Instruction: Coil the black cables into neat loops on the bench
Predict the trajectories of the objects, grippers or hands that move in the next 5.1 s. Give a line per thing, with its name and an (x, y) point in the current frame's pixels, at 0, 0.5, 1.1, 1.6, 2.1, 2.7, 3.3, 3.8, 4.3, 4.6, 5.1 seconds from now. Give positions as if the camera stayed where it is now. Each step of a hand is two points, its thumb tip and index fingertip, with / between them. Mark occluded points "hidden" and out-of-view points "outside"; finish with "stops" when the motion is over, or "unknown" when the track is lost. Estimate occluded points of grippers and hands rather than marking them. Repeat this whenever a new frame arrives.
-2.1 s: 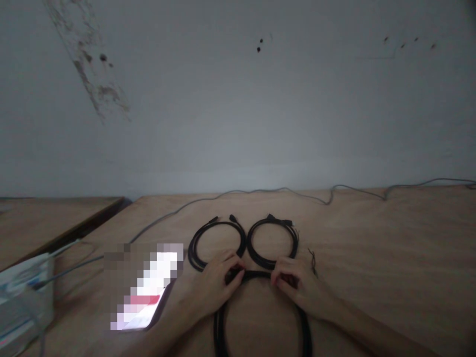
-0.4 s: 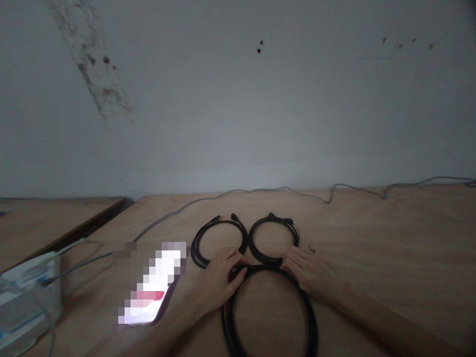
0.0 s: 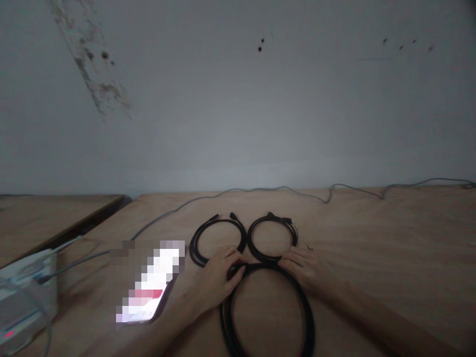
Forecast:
large black cable coil: (267, 314) (267, 315) (266, 318) (265, 318) (265, 318) (262, 318) (260, 320) (258, 315) stops
left hand: (243, 268)/(246, 268) (244, 268)/(246, 268) (244, 270)/(245, 269) (244, 270)/(246, 268) (245, 277)/(243, 271) (242, 275)/(237, 271) (239, 278)/(234, 274) (235, 279)/(235, 273) (236, 275)/(233, 272) (235, 275)/(233, 272) (231, 281)/(234, 263)
right hand: (287, 266)/(278, 268) (286, 265)/(279, 269) (281, 271)/(275, 272) (277, 267)/(276, 271) (278, 267)/(275, 271) (280, 267)/(276, 269) (285, 252)/(284, 258) (307, 249)/(316, 259) (303, 250)/(307, 258) (302, 252)/(302, 252) (307, 241)/(306, 251)

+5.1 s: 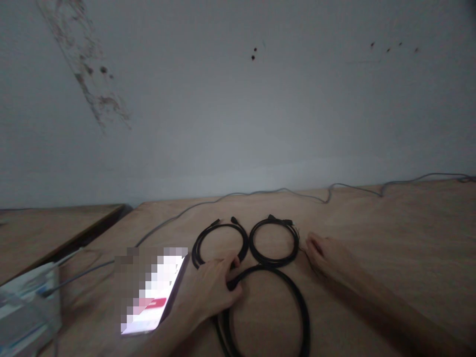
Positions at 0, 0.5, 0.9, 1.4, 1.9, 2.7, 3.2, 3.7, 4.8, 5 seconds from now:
large black cable coil: (264, 316) (269, 319) (272, 319) (271, 319) (272, 319) (273, 322) (271, 324) (269, 323) (266, 324) (266, 326)
black twist tie: (306, 252) (306, 253) (306, 251) (307, 250) (306, 252) (306, 245) (308, 244) (304, 253) (300, 256) (293, 254)
left hand: (235, 286)/(237, 268) (238, 287)/(229, 294) (249, 281)/(239, 277) (243, 285)/(228, 291) (237, 290)/(227, 294) (238, 287)/(228, 298) (245, 283)/(230, 293) (245, 281)/(233, 289) (232, 304)/(216, 312) (245, 290)/(234, 289)
right hand: (308, 243)/(309, 252) (304, 251)/(310, 259) (307, 251)/(310, 256) (308, 250)/(309, 253) (305, 248)/(310, 257) (304, 237)/(305, 245) (305, 234)/(305, 240) (302, 237)/(299, 239) (296, 236)/(296, 241) (288, 241)/(288, 244)

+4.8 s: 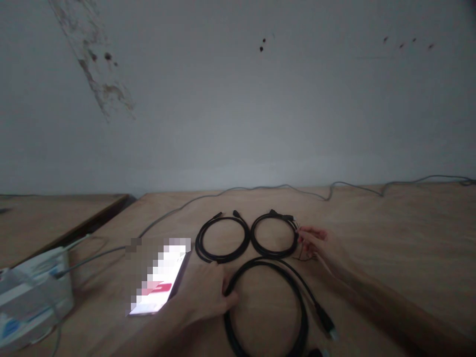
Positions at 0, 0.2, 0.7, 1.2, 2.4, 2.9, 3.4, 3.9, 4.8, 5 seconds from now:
black twist tie: (301, 249) (294, 247) (289, 238) (288, 241) (272, 268) (274, 270) (276, 272) (273, 274) stops
left hand: (234, 292)/(219, 297) (247, 279)/(236, 278) (254, 267)/(253, 264) (245, 269)/(242, 270) stops
right hand: (298, 230)/(297, 235) (290, 235)/(289, 238) (287, 234)/(288, 229) (284, 236)/(283, 227) (276, 250)/(280, 255) (276, 264)/(269, 265) (276, 255)/(273, 261) (274, 258)/(271, 260) (281, 272)/(268, 272) (279, 279)/(266, 270)

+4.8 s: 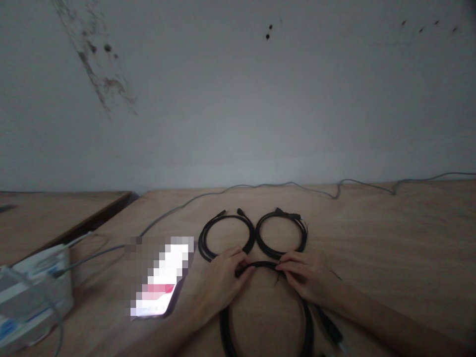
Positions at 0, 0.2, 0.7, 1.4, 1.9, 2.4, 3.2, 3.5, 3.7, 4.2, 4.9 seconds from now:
black twist tie: (278, 273) (278, 275) hidden hidden hidden (279, 262) (277, 264) (277, 264) (278, 264) (279, 264) (278, 260)
right hand: (288, 273)/(274, 273) (286, 281)/(273, 271) (285, 275)/(270, 263) (279, 280)/(270, 265) (280, 271)/(278, 267) (280, 269)/(278, 254) (285, 267)/(282, 267) (285, 267)/(280, 267) (286, 268)/(283, 269) (283, 263)/(286, 268) (279, 259)/(276, 255)

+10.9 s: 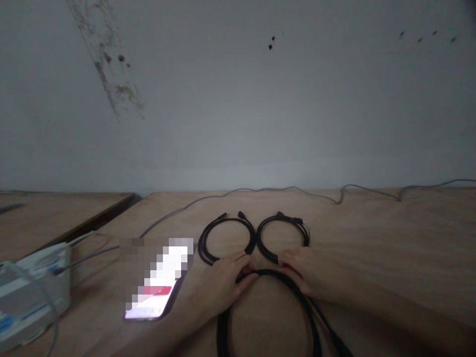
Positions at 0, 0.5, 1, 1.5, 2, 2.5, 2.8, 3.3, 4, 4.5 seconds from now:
black twist tie: hidden hidden hidden (282, 267) (280, 267) (279, 266) (277, 266) stops

